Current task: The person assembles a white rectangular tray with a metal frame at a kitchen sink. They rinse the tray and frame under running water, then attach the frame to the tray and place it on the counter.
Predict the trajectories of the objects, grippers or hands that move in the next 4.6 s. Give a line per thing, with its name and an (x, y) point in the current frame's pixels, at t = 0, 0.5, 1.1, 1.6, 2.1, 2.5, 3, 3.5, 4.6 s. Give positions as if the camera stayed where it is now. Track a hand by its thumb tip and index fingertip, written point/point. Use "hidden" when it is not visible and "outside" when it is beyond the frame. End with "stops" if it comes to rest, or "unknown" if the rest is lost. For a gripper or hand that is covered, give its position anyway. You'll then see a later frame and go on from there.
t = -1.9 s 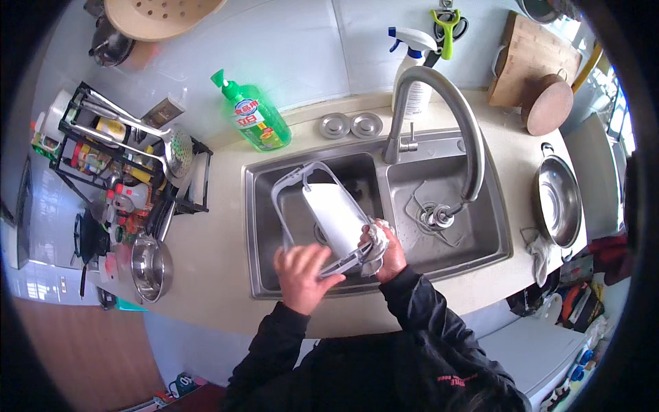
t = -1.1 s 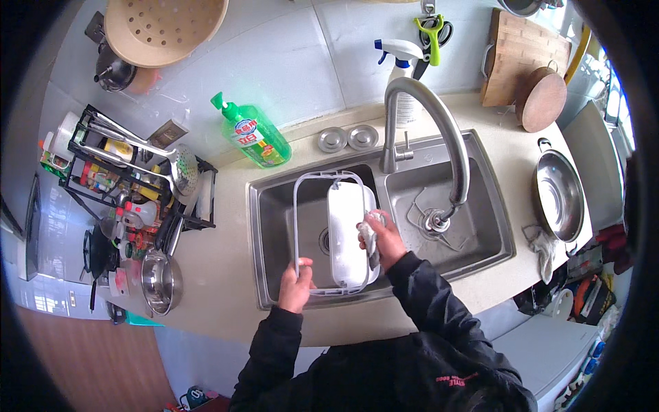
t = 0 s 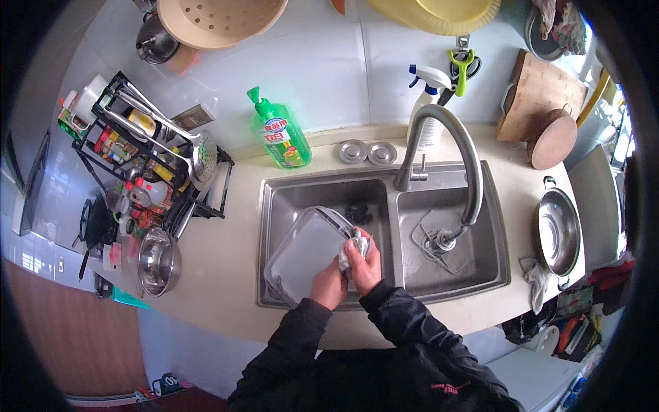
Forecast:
white tray with hinged grey frame: (309, 253) (322, 258) (323, 277) (330, 265) (340, 248) (342, 235) (350, 237) (348, 243) (346, 229)
small grey-white dishcloth: (353, 250) (371, 250) (361, 259) (365, 241) (370, 226) (341, 240) (328, 249) (334, 210) (318, 253)
left hand: (346, 273)/(342, 259) (355, 287)/(352, 281) (359, 298)/(353, 288) (339, 290)/(327, 288) (313, 242)/(304, 231) (284, 231)/(296, 234) (294, 240)/(303, 248) (300, 241)/(304, 254) (287, 246)/(296, 258)
right hand: (348, 245)/(352, 230) (368, 233)/(367, 232) (354, 257)/(358, 250) (362, 215)/(354, 230) (374, 206)/(376, 200) (344, 224)/(348, 221) (332, 254)/(325, 242) (335, 225)/(329, 209) (315, 264)/(309, 255)

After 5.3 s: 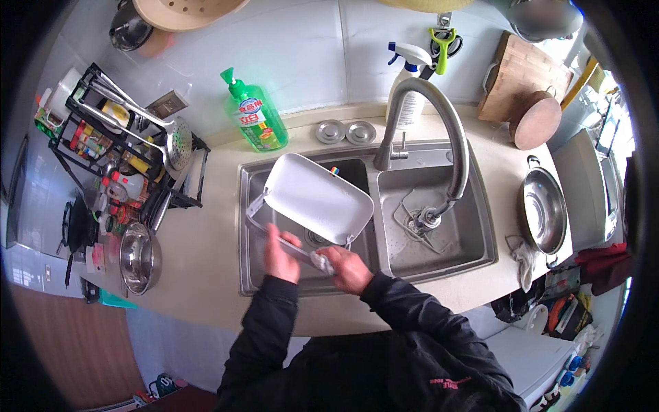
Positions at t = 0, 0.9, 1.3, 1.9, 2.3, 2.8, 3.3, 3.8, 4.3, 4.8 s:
white tray with hinged grey frame: (314, 204) (295, 207) (301, 213) (306, 215) (308, 218) (299, 208) (304, 224) (311, 241) (306, 240) (307, 227)
small grey-white dishcloth: (322, 263) (337, 230) (338, 228) (328, 248) (349, 210) (342, 228) (309, 218) (339, 199) (340, 183) hidden
left hand: (270, 226)/(281, 240) (265, 239)/(279, 251) (306, 247)/(314, 242) (287, 253)/(292, 250) (278, 245)/(287, 245) (270, 239)/(263, 228) (280, 246)/(269, 237) (289, 259)/(278, 247) (277, 263)/(265, 247) (305, 271)/(302, 262)
right hand: (332, 272)/(319, 253) (340, 215)/(335, 208) (340, 221)/(340, 214) (319, 248)/(325, 239) (345, 201)/(349, 194) (344, 218)/(329, 214) (304, 226)/(305, 201) (343, 199)/(347, 181) (342, 195)/(342, 175) (326, 227)/(326, 220)

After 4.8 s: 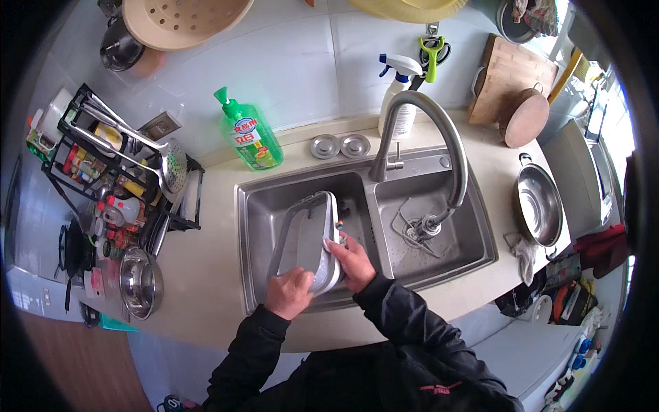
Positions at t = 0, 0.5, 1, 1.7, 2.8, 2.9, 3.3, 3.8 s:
white tray with hinged grey frame: (309, 243) (314, 233) (314, 235) (323, 244) (333, 253) stops
small grey-white dishcloth: hidden hidden hidden (414, 238) hidden hidden (428, 227) (431, 206)
thin U-shaped plastic handle: (404, 216) (404, 216) (404, 216) (404, 216) (407, 225) (414, 223) (425, 206) (438, 227)
left hand: (310, 287)/(307, 279) (274, 255)/(250, 238) (287, 278)/(266, 252) (301, 267)/(294, 255) (405, 263)/(404, 257) (411, 254)/(408, 246) (412, 242)/(417, 247) (424, 254)/(427, 264)
right hand: (328, 243)/(327, 235) (341, 265)/(339, 243) (358, 230)/(360, 221) (410, 240)/(410, 239) (407, 240)/(408, 236) (409, 237)/(408, 234) (431, 215)/(428, 215) (428, 206)/(430, 204)

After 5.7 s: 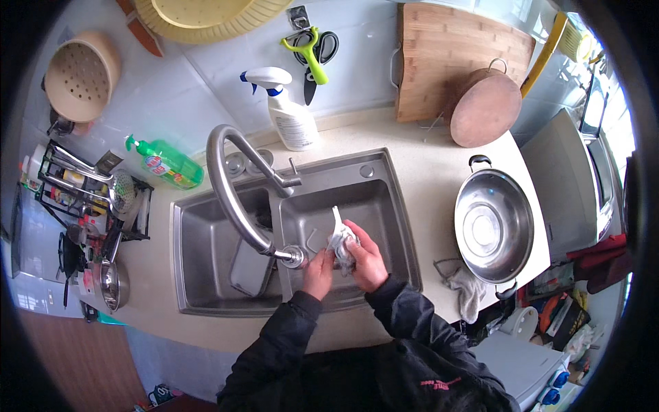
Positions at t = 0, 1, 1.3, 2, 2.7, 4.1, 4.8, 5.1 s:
small grey-white dishcloth: (343, 247) hidden hidden (342, 253) (327, 239) (349, 268) (333, 246) (338, 278)
thin U-shaped plastic handle: (337, 229) (339, 269) (337, 291) (332, 224) (321, 230) (324, 283) (278, 299) (259, 287)
thin U-shaped plastic handle: (312, 243) (312, 243) (328, 249) (338, 235) stops
left hand: (331, 253)/(334, 258) (341, 287)/(337, 292) (331, 300)/(326, 301) (328, 261)/(329, 263) (324, 258)/(323, 258) (321, 295)/(320, 312) (271, 280)/(280, 302) (272, 271)/(272, 286)
right hand: (349, 240)/(345, 223) (344, 269)/(345, 266) (353, 262)/(355, 262) (344, 251)/(347, 230) (320, 239)/(320, 224) (347, 250)/(343, 248) (327, 256)/(323, 250) (337, 282)/(330, 258)

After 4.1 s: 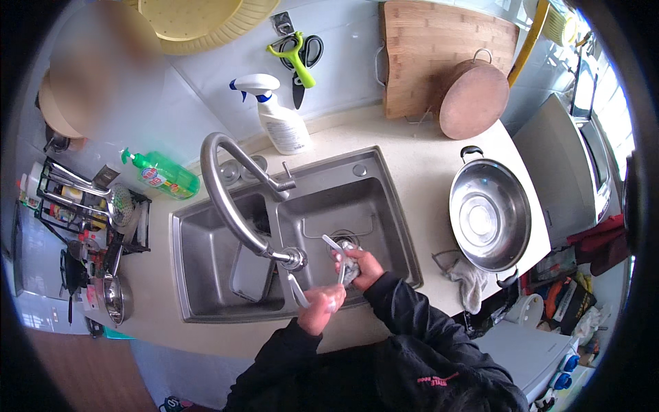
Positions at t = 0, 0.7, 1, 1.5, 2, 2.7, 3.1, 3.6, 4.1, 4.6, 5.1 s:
small grey-white dishcloth: (348, 267) (333, 246) (340, 278) (345, 280) (370, 273) (331, 173) (340, 170) stops
thin U-shaped plastic handle: (324, 283) (280, 302) (261, 291) (259, 282) (266, 279) (275, 280) (283, 271) (291, 259) (316, 267) (310, 271) (298, 266)
thin U-shaped plastic handle: (336, 235) (336, 235) (336, 235) (336, 235) (336, 235) (336, 235) (336, 235) (336, 235) (336, 235) (336, 235) (352, 235)
left hand: (321, 294)/(322, 312) (272, 283)/(281, 304) (272, 274)/(273, 290) (268, 271)/(269, 281) (274, 268)/(278, 280) (296, 277)/(287, 280) (293, 266)/(297, 264) (314, 253)/(316, 249) (309, 256)/(316, 253) (311, 257)/(313, 258) (288, 260)/(292, 260)
right hand: (345, 250)/(342, 248) (326, 256)/(322, 251) (338, 282)/(330, 259) (341, 283)/(338, 280) (374, 274)/(373, 272) (351, 182)/(337, 182) (301, 180)/(289, 168) (312, 251)/(306, 252) (314, 259)/(316, 254) (336, 270)/(319, 259) (339, 258)/(338, 258)

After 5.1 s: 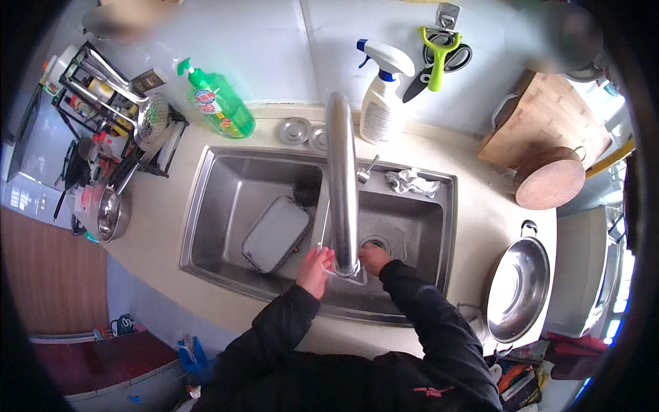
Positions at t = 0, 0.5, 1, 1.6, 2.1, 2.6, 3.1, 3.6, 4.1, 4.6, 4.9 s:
white tray with hinged grey frame: (276, 234) (276, 234) (276, 234) (288, 239) (259, 229) (304, 247) (345, 245) (356, 262) (352, 257) (362, 249) (351, 260)
thin U-shaped plastic handle: (327, 257) (330, 277) (336, 259) (350, 265) (352, 249) (376, 239) (403, 239) (379, 245) (393, 265) (405, 281) (375, 267)
thin U-shaped plastic handle: (386, 245) (366, 257) (335, 274) (333, 265) (341, 257) (380, 256) (409, 255) (383, 258) (401, 269) (417, 277) (380, 273)
left hand: (321, 248)/(323, 249) (320, 257)/(322, 258) (332, 243)/(338, 240) (260, 248)/(256, 241) (222, 237)/(232, 228) (248, 251)/(261, 244) (317, 262)/(323, 253) (345, 283)/(350, 269) (338, 246)/(344, 232) (343, 252)/(348, 256) (322, 271)/(332, 266)
right hand: (362, 259)/(360, 258) (357, 263)/(354, 257) (336, 271)/(330, 256) (351, 275)/(356, 267) (353, 255)/(354, 251) (366, 249)/(366, 239) (392, 243)/(391, 250) (366, 253)/(368, 251) (355, 265)/(360, 253) (368, 293)/(367, 285) (380, 279)/(373, 271)

